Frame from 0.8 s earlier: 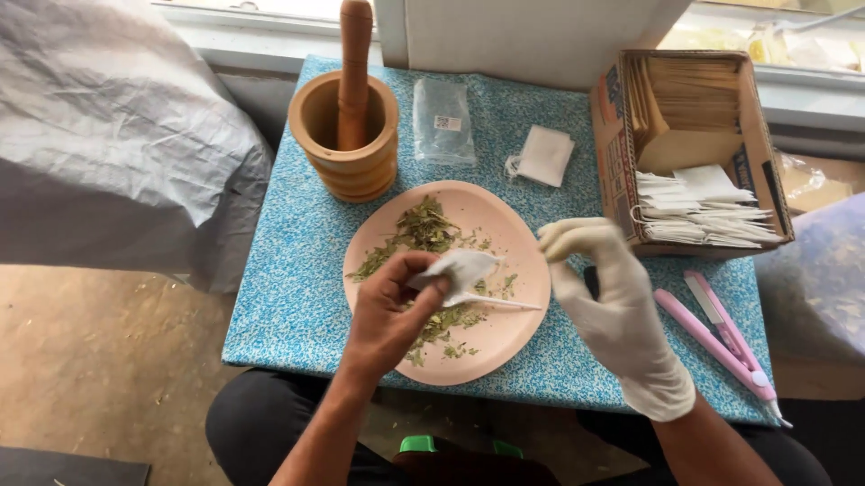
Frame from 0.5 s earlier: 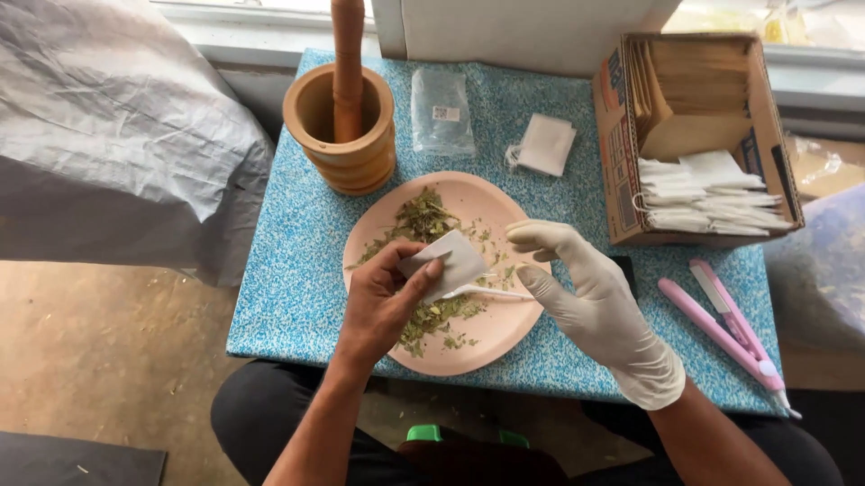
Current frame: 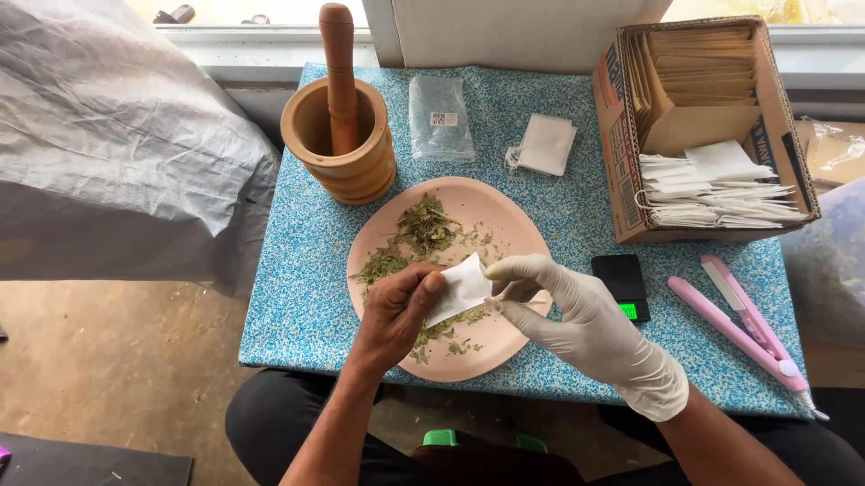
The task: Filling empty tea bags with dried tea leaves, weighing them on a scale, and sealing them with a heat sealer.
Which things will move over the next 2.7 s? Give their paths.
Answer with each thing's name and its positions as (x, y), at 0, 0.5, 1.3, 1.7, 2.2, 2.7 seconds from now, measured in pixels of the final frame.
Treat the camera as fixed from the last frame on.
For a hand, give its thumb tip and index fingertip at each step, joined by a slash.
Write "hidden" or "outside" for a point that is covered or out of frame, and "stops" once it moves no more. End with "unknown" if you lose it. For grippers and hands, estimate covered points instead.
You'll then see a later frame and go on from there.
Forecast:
white filled tea bag: (457, 289) (469, 270) (464, 271) (473, 282) (464, 277) (469, 274)
left hand: (433, 276)/(454, 286) (463, 321)/(436, 226) (445, 291)/(452, 269) (448, 299)/(462, 289) (448, 296)/(453, 278) (453, 303)/(453, 275)
right hand: (503, 306)/(487, 273) (504, 279)/(498, 273) (510, 282)/(491, 267) (500, 285)/(491, 271) (475, 305)/(464, 284) (488, 297)/(478, 286)

